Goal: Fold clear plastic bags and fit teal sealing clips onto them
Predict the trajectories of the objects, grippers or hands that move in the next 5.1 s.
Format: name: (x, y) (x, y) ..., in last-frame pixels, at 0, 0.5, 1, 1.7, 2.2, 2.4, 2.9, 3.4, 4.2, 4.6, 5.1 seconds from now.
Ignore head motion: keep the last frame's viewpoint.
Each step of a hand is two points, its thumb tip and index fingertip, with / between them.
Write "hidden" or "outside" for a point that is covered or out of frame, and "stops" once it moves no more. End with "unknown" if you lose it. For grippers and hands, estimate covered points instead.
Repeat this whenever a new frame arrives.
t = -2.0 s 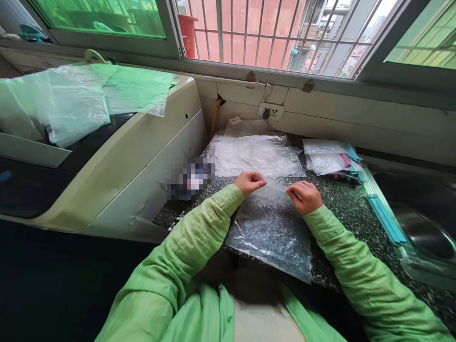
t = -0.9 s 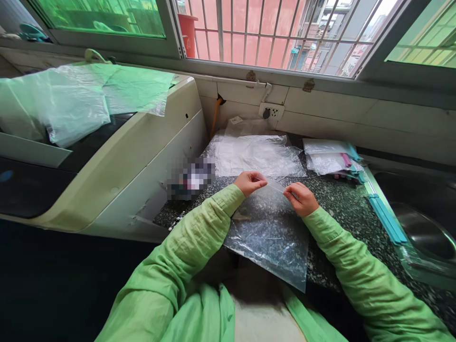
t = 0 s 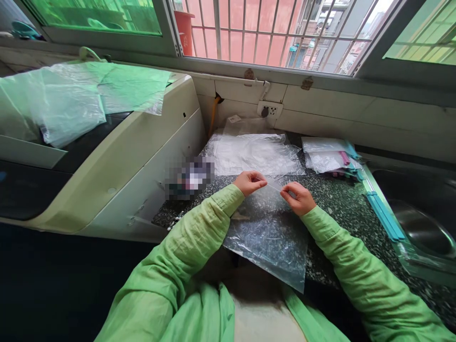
clear plastic bag: (269, 232) (268, 232) (270, 232) (270, 233) (271, 234) (271, 234) (274, 236) (275, 237) (275, 237) (272, 231) (269, 207)
left hand: (271, 184)/(265, 184) (272, 184)/(265, 185) (273, 185)/(266, 185) (270, 182)/(265, 183) (270, 182)/(264, 183) (271, 183)/(264, 184) (274, 187)/(267, 187) (273, 187)/(267, 188) (275, 188)/(268, 189) (270, 183)/(265, 185) (254, 165)/(250, 168)
right hand: (281, 191)/(283, 196) (278, 192)/(279, 196) (279, 191)/(281, 196) (279, 192)/(281, 195) (279, 190)/(280, 195) (280, 191)/(280, 194) (278, 192)/(280, 196) (278, 192)/(279, 196) (277, 191)/(278, 196) (279, 192)/(281, 192) (300, 186)/(301, 188)

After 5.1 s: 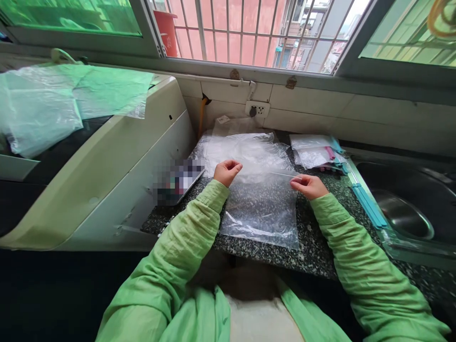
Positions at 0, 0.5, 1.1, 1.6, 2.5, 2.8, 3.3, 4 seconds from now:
clear plastic bag: (261, 205) (270, 206) (263, 211) (263, 206) (272, 204) (272, 199) (271, 204) (272, 218)
left hand: (243, 165)/(240, 168) (246, 172)/(244, 175) (244, 174)/(240, 176) (238, 170)/(238, 172) (246, 181)/(246, 182) (245, 181)/(245, 181) (240, 188)/(241, 189) (242, 201)/(236, 203)
right hand: (289, 183)/(291, 184) (288, 175)/(290, 180) (270, 179)/(272, 180) (294, 212)/(294, 211) (310, 190)/(308, 181) (299, 204)/(300, 204) (304, 206)/(300, 207) (305, 206)/(299, 204)

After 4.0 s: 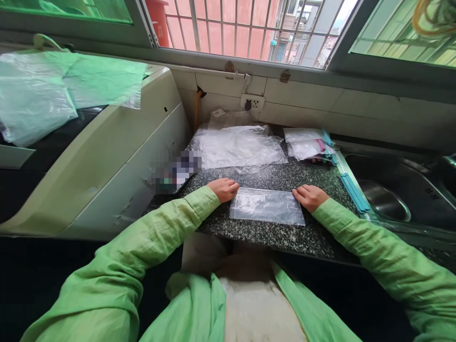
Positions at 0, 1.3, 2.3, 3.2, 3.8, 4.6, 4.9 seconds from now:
clear plastic bag: (266, 206) (263, 205) (252, 192) (253, 199) (253, 198) (252, 199) (253, 203)
left hand: (238, 190)/(233, 193) (236, 190)/(234, 188) (229, 170)/(228, 167) (231, 170)/(231, 167) (233, 169)/(231, 164) (233, 169)/(228, 173) (234, 171)/(229, 175)
right hand: (297, 194)/(292, 193) (265, 192)/(266, 191) (279, 183)/(280, 185) (282, 198)/(287, 201) (275, 193)/(281, 196) (275, 195)/(281, 198) (269, 197)/(274, 201)

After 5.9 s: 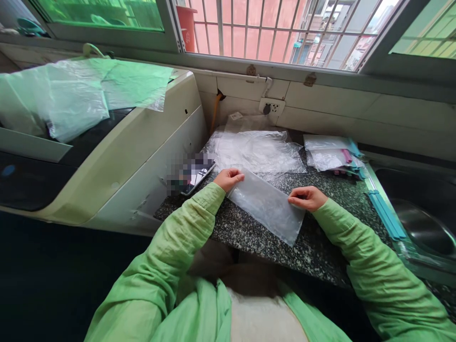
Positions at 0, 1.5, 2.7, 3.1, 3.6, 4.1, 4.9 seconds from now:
clear plastic bag: (266, 206) (268, 208) (268, 209) (266, 217) stops
left hand: (248, 176)/(242, 180) (250, 177)/(245, 181) (251, 177)/(246, 181) (254, 182)/(248, 183) (253, 179)/(247, 182) (253, 179)/(246, 183) (256, 181)/(249, 183)
right hand: (287, 201)/(290, 204) (280, 204)/(287, 208) (279, 198)/(283, 202) (275, 201)/(278, 203) (277, 196)/(279, 200) (275, 201)/(278, 204) (277, 194)/(281, 198)

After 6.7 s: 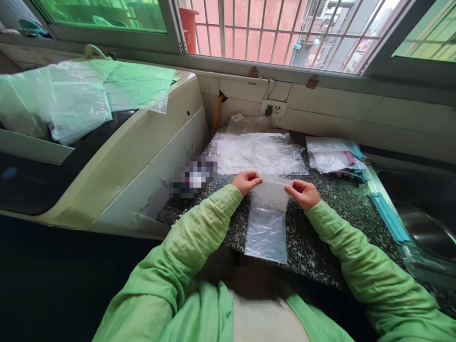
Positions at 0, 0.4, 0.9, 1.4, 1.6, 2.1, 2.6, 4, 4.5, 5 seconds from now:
clear plastic bag: (267, 219) (268, 219) (268, 218) (265, 219) (265, 219) (262, 221) (261, 220) (259, 224) stops
right hand: (284, 187)/(290, 193) (284, 187)/(289, 194) (285, 186)/(286, 189) (283, 185)/(286, 190) (283, 186)/(285, 190) (282, 187)/(285, 192) (282, 187)/(284, 192) (278, 190)/(280, 193) (274, 190)/(276, 195) (274, 190)/(277, 194)

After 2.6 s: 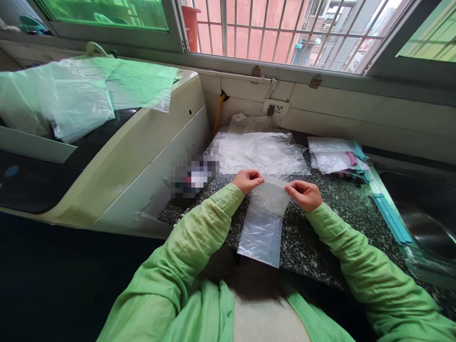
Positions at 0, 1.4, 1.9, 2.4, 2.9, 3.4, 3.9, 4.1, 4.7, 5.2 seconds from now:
clear plastic bag: (264, 219) (261, 224) (259, 223) (260, 223) (259, 225) (257, 225) (258, 226) (260, 226) (258, 214) (259, 212)
right hand: (284, 186)/(286, 191) (280, 189)/(283, 193) (276, 190)/(279, 194) (277, 190)/(279, 194) (274, 191)/(276, 195) (273, 191)/(276, 194) (271, 190)/(275, 195) (272, 190)/(275, 195) (281, 184)/(283, 186) (287, 183)/(288, 187)

